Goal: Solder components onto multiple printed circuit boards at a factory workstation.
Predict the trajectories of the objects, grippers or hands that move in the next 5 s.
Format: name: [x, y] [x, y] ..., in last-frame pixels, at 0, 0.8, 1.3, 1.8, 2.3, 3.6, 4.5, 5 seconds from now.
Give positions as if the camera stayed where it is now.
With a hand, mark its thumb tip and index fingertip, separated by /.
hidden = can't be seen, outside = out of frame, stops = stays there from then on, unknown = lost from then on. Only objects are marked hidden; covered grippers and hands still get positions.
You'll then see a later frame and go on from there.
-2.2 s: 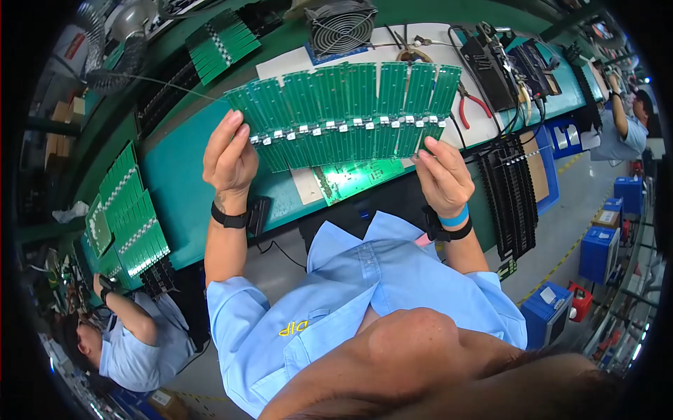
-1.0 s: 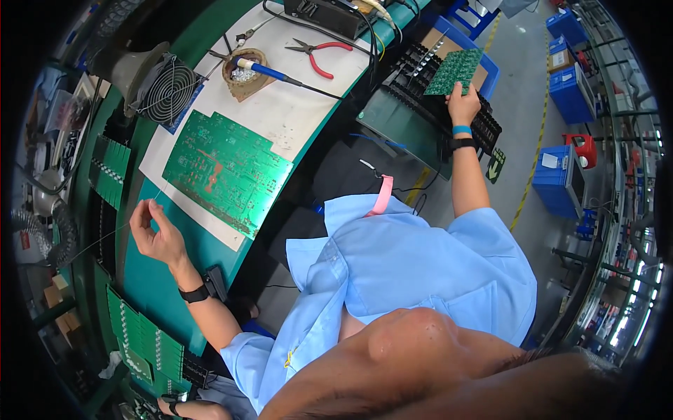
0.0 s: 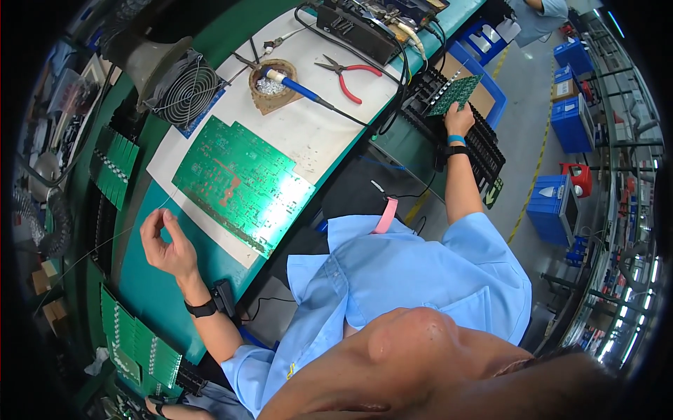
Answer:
green PCB strip panel with white connectors: [114, 167] [114, 167] [114, 167] [114, 167] [114, 167] [150, 208] [200, 275] [226, 228]
large green backing board: [241, 184] [241, 184] [241, 184] [241, 184] [241, 184] [243, 178] [236, 168] [262, 145]
solder wire: [107, 241] [107, 241] [107, 238] [97, 239] [143, 258] stops
left hand: [165, 214]/[156, 210] [166, 212]/[157, 208] [167, 210]/[157, 205] [157, 192]/[136, 187] [116, 195]/[114, 205] [163, 252]/[163, 240] [225, 312]/[219, 300] [250, 269]/[246, 255]
right hand: [456, 100]/[457, 101] [451, 95]/[454, 98] [441, 99]/[449, 101] [384, 123]/[386, 104] [288, 166]/[278, 153] [282, 239]/[257, 208] [282, 224]/[257, 200] [296, 171]/[273, 156]

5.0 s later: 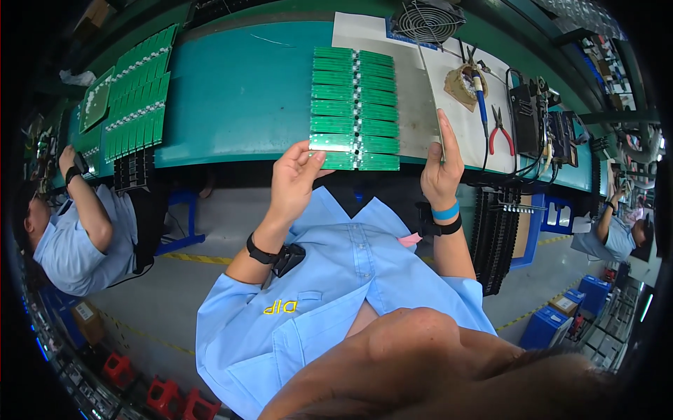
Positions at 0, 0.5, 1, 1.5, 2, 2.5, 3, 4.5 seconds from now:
green PCB strip panel with white connectors: [355, 108] [375, 110] [372, 109] [349, 117] hidden hidden hidden [436, 71]
large green backing board: [432, 103] [409, 87] [401, 91] [385, 103] [372, 100] [378, 95] [380, 92] [476, 61]
left hand: [320, 152]/[325, 141] [345, 152]/[349, 142] [346, 151]/[351, 141] [341, 148]/[355, 147] [340, 141]/[356, 148] [343, 124]/[371, 129] [319, 102]/[376, 106] [429, 66]/[393, 11]
right hand: [434, 140]/[441, 116] [423, 146]/[425, 117] [404, 153]/[410, 120] [378, 171]/[387, 136] [371, 167]/[375, 133] [398, 149]/[386, 122] [411, 144]/[391, 112] [453, 112]/[458, 93]

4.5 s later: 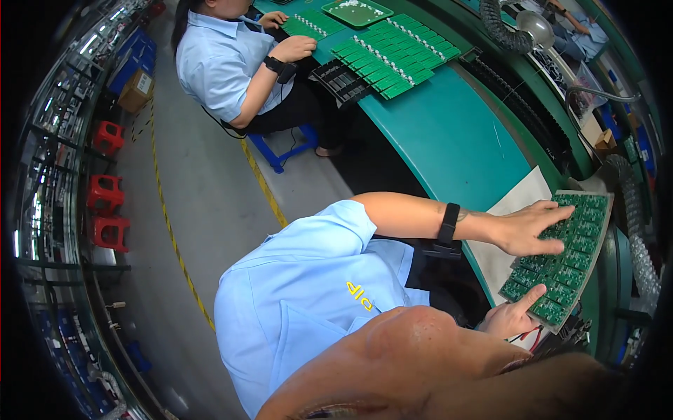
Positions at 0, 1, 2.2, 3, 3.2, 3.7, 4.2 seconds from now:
green PCB strip panel with white connectors: [557, 255] [520, 267] [510, 259] stops
large green backing board: [576, 271] [510, 268] hidden hidden hidden hidden hidden
blue-handled soldering iron: [548, 303] [548, 303] [548, 303] [548, 311] [543, 322] [524, 324] [518, 317]
solder wire: [499, 139] [499, 139] [499, 139] [515, 87] [502, 83] [528, 183] [527, 302]
left hand: [560, 248]/[569, 202] [508, 272]/[526, 246] [512, 271]/[528, 246] [483, 155]/[484, 151] [500, 169]/[500, 166] [504, 278]/[501, 276] [488, 299]/[489, 295]
right hand: [541, 287]/[549, 281] [500, 285]/[506, 273] [487, 306]/[471, 305] [544, 327]/[547, 309] [544, 345]/[547, 337] [505, 323]/[526, 319] [492, 306]/[521, 309]

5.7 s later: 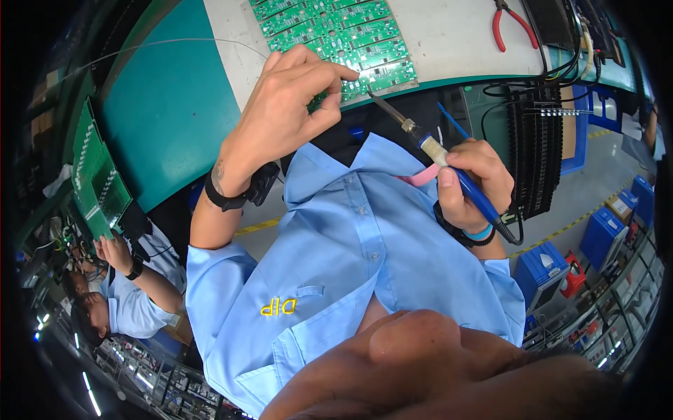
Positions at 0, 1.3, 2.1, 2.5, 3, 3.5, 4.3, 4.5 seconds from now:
blue-handled soldering iron: [450, 168] [438, 159] [437, 161] [443, 163] [438, 160] [450, 156] [439, 149] [432, 147]
solder wire: [179, 40] [196, 62] [185, 82] [175, 54] [181, 48] [173, 64] [211, 30] [164, 74]
left hand: [328, 99]/[344, 87] [334, 101]/[347, 90] [340, 102]/[337, 99] [335, 100]/[334, 95] [340, 103]/[342, 96] [336, 99]/[334, 94] [330, 92]/[335, 84] [330, 95]/[342, 80]
right hand: [438, 167]/[452, 154] [427, 158]/[442, 145] [426, 162]/[442, 151] [435, 164]/[449, 152] [430, 160]/[445, 150] [448, 155]/[458, 141] [438, 149]/[446, 137] [431, 149]/[439, 137]

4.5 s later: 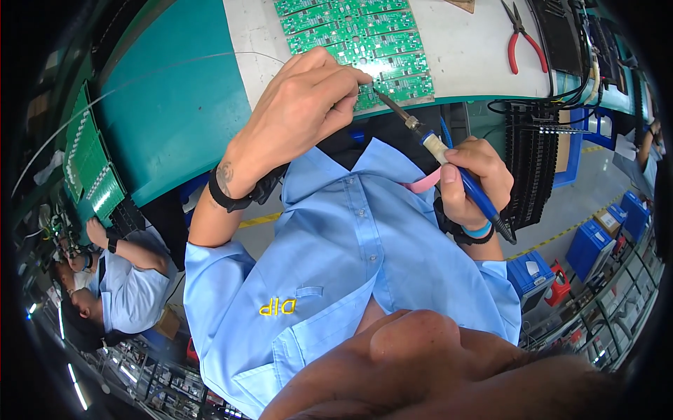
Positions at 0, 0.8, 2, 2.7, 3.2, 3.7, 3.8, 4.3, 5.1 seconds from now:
blue-handled soldering iron: [447, 163] [443, 161] [444, 165] [455, 166] [459, 152] [452, 149] stops
solder wire: [179, 61] [191, 34] [209, 77] [230, 28] [186, 35] [208, 22] [213, 53] [195, 36] [192, 60]
left hand: [347, 101]/[361, 87] [348, 103]/[362, 89] [355, 103]/[357, 95] [356, 104]/[358, 96] [349, 86]/[352, 73] [355, 86]/[359, 78] stops
right hand: [442, 163]/[452, 153] [437, 164]/[448, 152] [439, 167]/[450, 155] [451, 167]/[461, 152] [455, 152]/[464, 138] [447, 151]/[456, 138] stops

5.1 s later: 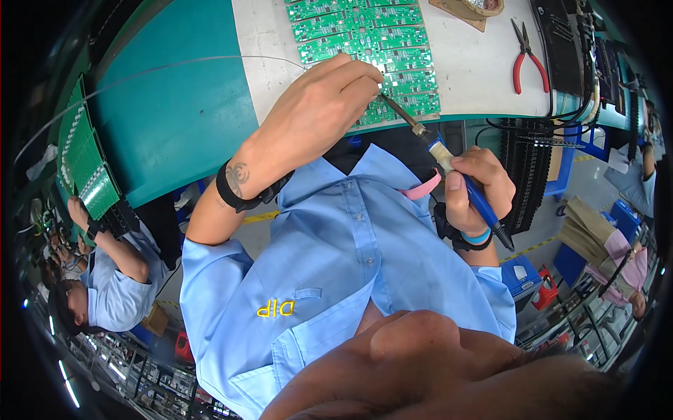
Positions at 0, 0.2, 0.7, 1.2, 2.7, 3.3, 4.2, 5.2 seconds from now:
blue-handled soldering iron: [452, 168] [457, 171] [454, 167] [459, 162] [418, 147] [463, 152] [472, 182] [452, 170]
solder wire: [195, 61] [200, 37] [208, 71] [193, 32] hidden outside hidden outside
left hand: [362, 102]/[367, 93] [363, 103]/[368, 93] [363, 104]/[368, 94] [364, 98]/[368, 88] [364, 144]/[361, 141] [346, 60]/[344, 60] [354, 86]/[355, 82] [355, 95]/[364, 90]
right hand: [446, 170]/[458, 159] [451, 172]/[463, 160] [452, 170]/[459, 157] [458, 164]/[466, 152] [396, 155]/[419, 137] [438, 159]/[464, 139] [466, 174]/[472, 163] [445, 165]/[455, 157]

